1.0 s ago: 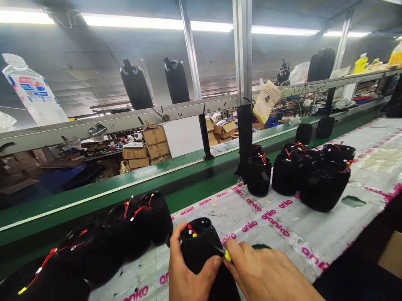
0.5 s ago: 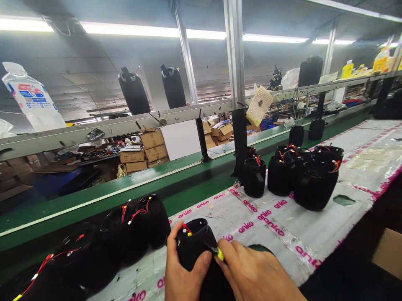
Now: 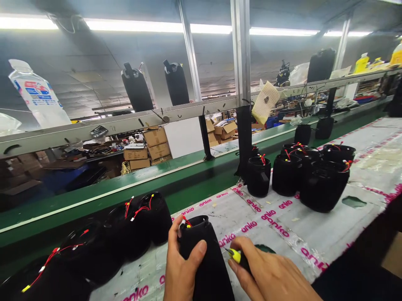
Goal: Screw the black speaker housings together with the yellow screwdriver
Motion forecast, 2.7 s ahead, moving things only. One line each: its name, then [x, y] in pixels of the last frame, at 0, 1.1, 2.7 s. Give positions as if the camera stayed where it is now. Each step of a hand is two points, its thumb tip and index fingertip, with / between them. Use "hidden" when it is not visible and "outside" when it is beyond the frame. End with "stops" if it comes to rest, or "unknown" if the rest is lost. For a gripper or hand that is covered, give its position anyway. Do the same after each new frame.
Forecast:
left hand: [199, 236]/[181, 218] [207, 246]/[194, 218] [215, 254]/[197, 221]
right hand: [238, 261]/[233, 251] [247, 250]/[236, 250] [251, 247]/[238, 251]

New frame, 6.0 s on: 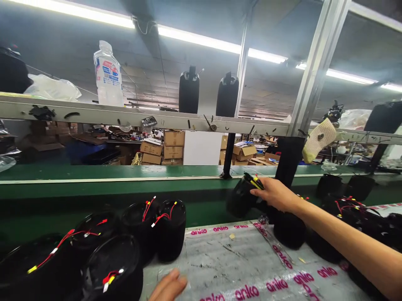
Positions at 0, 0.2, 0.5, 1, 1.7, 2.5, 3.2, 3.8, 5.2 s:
yellow and black hand tool: [258, 183] [280, 212] [319, 300] outside outside outside outside outside outside
black speaker housing with wires: [243, 196] [245, 250] outside outside outside outside outside outside outside
right hand: [250, 191]/[253, 192] [267, 227]/[272, 233] outside outside outside outside outside outside outside

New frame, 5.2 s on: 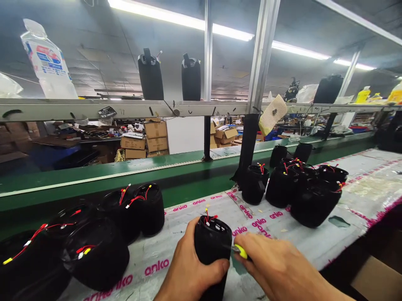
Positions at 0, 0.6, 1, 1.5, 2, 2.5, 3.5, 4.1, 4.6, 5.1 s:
yellow and black hand tool: [241, 252] [239, 259] [238, 256] [243, 252] [242, 250] [244, 252] [245, 259] [244, 259] [239, 258] [256, 246]
black speaker housing with wires: [212, 255] [213, 257] [214, 256] [206, 255] [206, 253] [209, 261] [209, 268] [209, 269] [212, 269] [208, 265]
left hand: [220, 260]/[212, 225] [223, 264]/[215, 226] [223, 259]/[209, 221] [221, 254]/[207, 221] [222, 253]/[208, 221] [223, 263]/[217, 234] [222, 268]/[220, 242] [222, 273]/[217, 245] [223, 276]/[218, 249] [221, 268]/[215, 242]
right hand: [241, 254]/[241, 258] [252, 260]/[241, 264] [256, 262]/[241, 261] [243, 250]/[242, 254] [242, 250]/[242, 258] [253, 248]/[246, 252] [260, 254]/[245, 249] [259, 254]/[245, 249] [255, 254]/[250, 257] [263, 252]/[249, 240]

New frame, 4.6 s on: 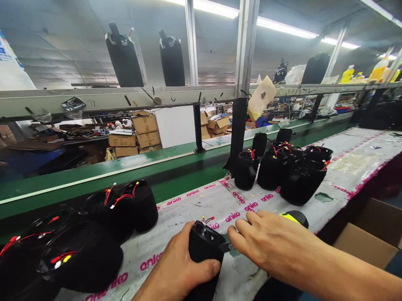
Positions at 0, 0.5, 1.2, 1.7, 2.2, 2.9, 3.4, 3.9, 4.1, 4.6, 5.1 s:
yellow and black hand tool: [231, 245] [246, 232] [222, 247] [224, 248] [225, 249] [223, 245] [223, 243] [246, 233] [229, 246] [227, 253] [228, 254]
left hand: [216, 265]/[210, 240] [213, 259]/[207, 233] [216, 260]/[206, 226] [219, 258]/[206, 229] [216, 260]/[204, 230] [214, 257]/[200, 226] [213, 252]/[200, 225] [205, 246]/[210, 231] [210, 250]/[209, 232] [214, 260]/[208, 234] [214, 260]/[207, 235]
right hand: [247, 240]/[241, 243] [253, 237]/[239, 227] [229, 254]/[225, 249] [230, 256]/[230, 255] [233, 248]/[229, 255] [253, 257]/[229, 250] [238, 246]/[228, 249] [241, 244]/[237, 245] [231, 250]/[231, 254] [229, 255]/[226, 255] [241, 251]/[228, 254]

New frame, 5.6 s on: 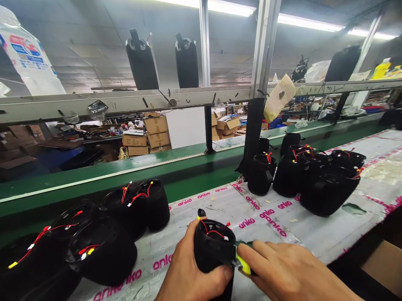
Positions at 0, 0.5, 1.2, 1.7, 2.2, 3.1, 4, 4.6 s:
yellow and black hand tool: [244, 265] [244, 261] [244, 253] [247, 254] [239, 256] [243, 255] [237, 251] [263, 237]
black speaker housing with wires: [214, 258] [216, 257] [217, 257] [210, 256] [212, 259] [214, 259] [213, 258] [197, 254]
left hand: [228, 266]/[220, 234] [228, 264]/[216, 229] [229, 263]/[216, 221] [223, 258]/[214, 221] [224, 263]/[210, 220] [225, 259]/[207, 218] [219, 250]/[204, 214] [191, 233]/[194, 210]
right hand: [262, 266]/[246, 264] [272, 269]/[248, 259] [260, 255]/[246, 255] [252, 254]/[249, 257] [253, 257]/[242, 256] [277, 269]/[248, 255] [252, 256]/[240, 250] [256, 237]/[250, 236]

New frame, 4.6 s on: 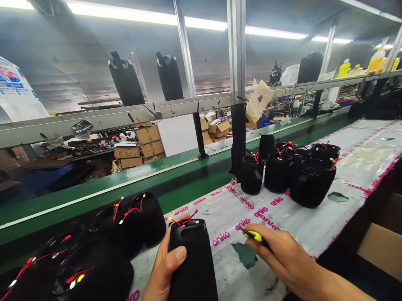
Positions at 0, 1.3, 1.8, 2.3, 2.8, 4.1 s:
yellow and black hand tool: [256, 237] [231, 250] [236, 254] [229, 256] [225, 252] [222, 253]
black speaker housing with wires: [192, 262] [200, 259] [204, 259] [201, 257] stops
left hand: [184, 241]/[189, 218] [209, 249]/[188, 214] [210, 251]/[191, 214] [208, 246]/[190, 212] [201, 243]/[183, 213] [206, 241]/[186, 216]
right hand: [249, 237]/[243, 237] [241, 251]/[235, 253] [266, 259]/[242, 254] [243, 258]/[234, 256] [229, 257]/[225, 256] [224, 259]/[222, 259]

